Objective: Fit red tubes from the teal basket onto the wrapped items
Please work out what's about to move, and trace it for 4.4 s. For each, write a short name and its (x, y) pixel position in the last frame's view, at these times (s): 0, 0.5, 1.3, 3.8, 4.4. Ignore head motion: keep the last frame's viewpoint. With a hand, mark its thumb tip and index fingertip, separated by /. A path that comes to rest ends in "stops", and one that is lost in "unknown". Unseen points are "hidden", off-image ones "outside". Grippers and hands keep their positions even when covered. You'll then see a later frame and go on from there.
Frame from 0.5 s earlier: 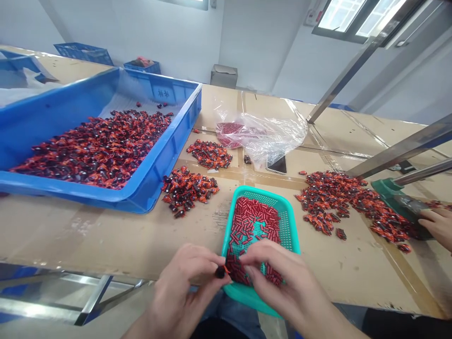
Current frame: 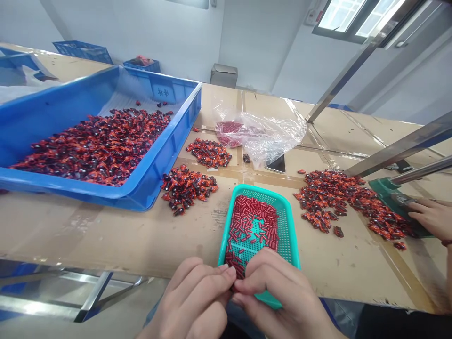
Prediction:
red and black wrapped item: (239, 277) (258, 289) hidden hidden hidden
red and black wrapped item: hidden hidden hidden (209, 239) (228, 268)
left hand: (215, 287)/(226, 311) (235, 301)/(254, 297) (206, 245)/(216, 240) (207, 237)/(212, 237) (223, 266)/(225, 270)
right hand: (236, 290)/(242, 300) (253, 300)/(243, 270) (243, 262)/(233, 263) (227, 262)/(232, 276) (235, 284)/(238, 281)

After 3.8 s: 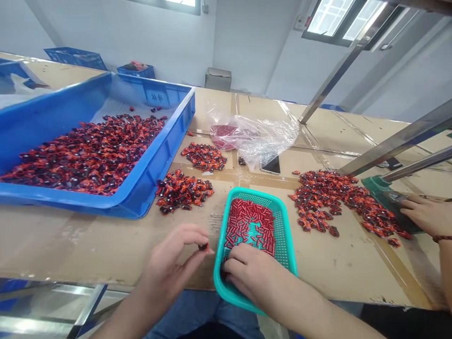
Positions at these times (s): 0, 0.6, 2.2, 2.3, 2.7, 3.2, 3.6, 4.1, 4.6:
red and black wrapped item: (203, 247) (222, 277) (305, 219) hidden hidden hidden hidden hidden hidden
red and black wrapped item: hidden hidden hidden hidden (179, 233) (212, 271) hidden hidden hidden
left hand: (202, 244)/(207, 244) (217, 274)/(218, 279) (169, 219)/(179, 215) (158, 218)/(172, 216) (181, 230)/(188, 228) (218, 280)/(210, 269) (214, 305)/(233, 303) unknown
right hand: (223, 269)/(228, 283) (228, 294)/(232, 290) (298, 223)/(301, 219) unknown

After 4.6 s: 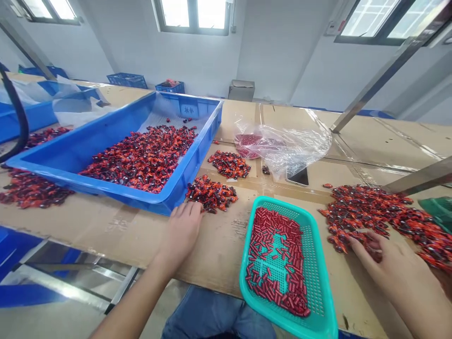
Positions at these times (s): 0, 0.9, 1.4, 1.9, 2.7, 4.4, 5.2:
red and black wrapped item: hidden (239, 265) (256, 285) (279, 292) hidden hidden hidden
left hand: (200, 210)/(202, 213) (240, 268)/(244, 263) (245, 282)/(241, 322) (253, 316)/(270, 315) (236, 252)/(244, 255) (270, 304)/(289, 308) (221, 225)/(228, 220)

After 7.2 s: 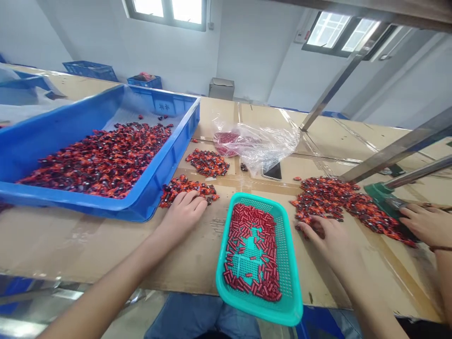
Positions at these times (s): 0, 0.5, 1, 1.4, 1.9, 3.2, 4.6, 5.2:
red and black wrapped item: hidden (202, 223) (218, 260) (232, 283) hidden hidden hidden hidden
left hand: (199, 206)/(207, 210) (203, 224)/(210, 222) (215, 260)/(220, 252) (226, 287)/(237, 286) unknown
right hand: (301, 220)/(307, 221) (255, 277)/(263, 280) (253, 272)/(251, 276) (241, 294)/(234, 297) (244, 301)/(229, 295) (261, 271)/(265, 278) (250, 332)/(234, 330) (301, 218)/(300, 211)

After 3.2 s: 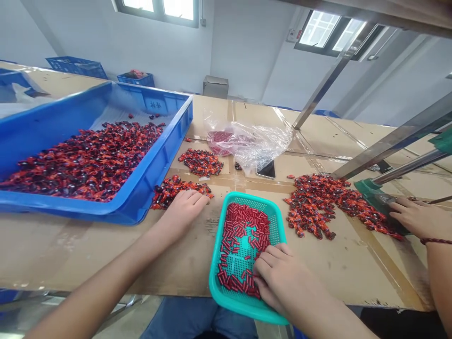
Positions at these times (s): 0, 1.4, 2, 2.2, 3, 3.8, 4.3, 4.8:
red and black wrapped item: hidden hidden hidden hidden (200, 259) (221, 282) (232, 280) (242, 278)
left hand: (201, 205)/(206, 206) (209, 291)/(223, 282) (218, 203)/(218, 196) (211, 204)/(213, 207) (200, 259)/(205, 255) (216, 284)/(217, 288) (211, 311)/(224, 330) (231, 278)/(242, 278)
right hand: (255, 270)/(259, 277) (240, 337)/(227, 334) (293, 216)/(293, 208) (252, 235)/(246, 231) (244, 237)/(234, 233) (223, 299)/(228, 297) (218, 311)/(236, 296) (235, 286)/(229, 276)

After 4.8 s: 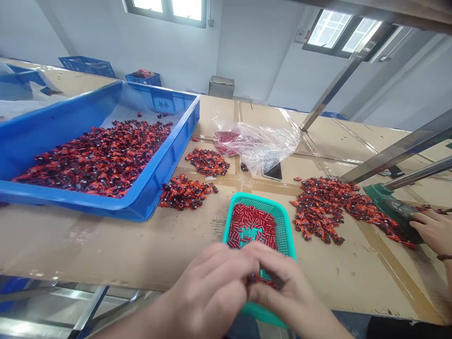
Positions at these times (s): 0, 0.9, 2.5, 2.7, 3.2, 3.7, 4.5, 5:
red and black wrapped item: hidden hidden hidden (264, 290) (311, 218) hidden hidden hidden
red and black wrapped item: hidden hidden hidden hidden hidden hidden (226, 240) (240, 280)
left hand: (241, 278)/(252, 279) (217, 196)/(220, 200) (254, 295)/(254, 308) (256, 292)/(240, 313) (208, 204)/(208, 203) (214, 192)/(214, 193) (233, 244)/(224, 238) (225, 276)/(235, 302)
right hand: (247, 286)/(238, 276) (258, 239)/(254, 241) (264, 302)/(238, 303) (276, 286)/(242, 285) (307, 218)/(306, 215) (253, 251)/(250, 239) (244, 246)/(239, 245) (242, 287)/(245, 290)

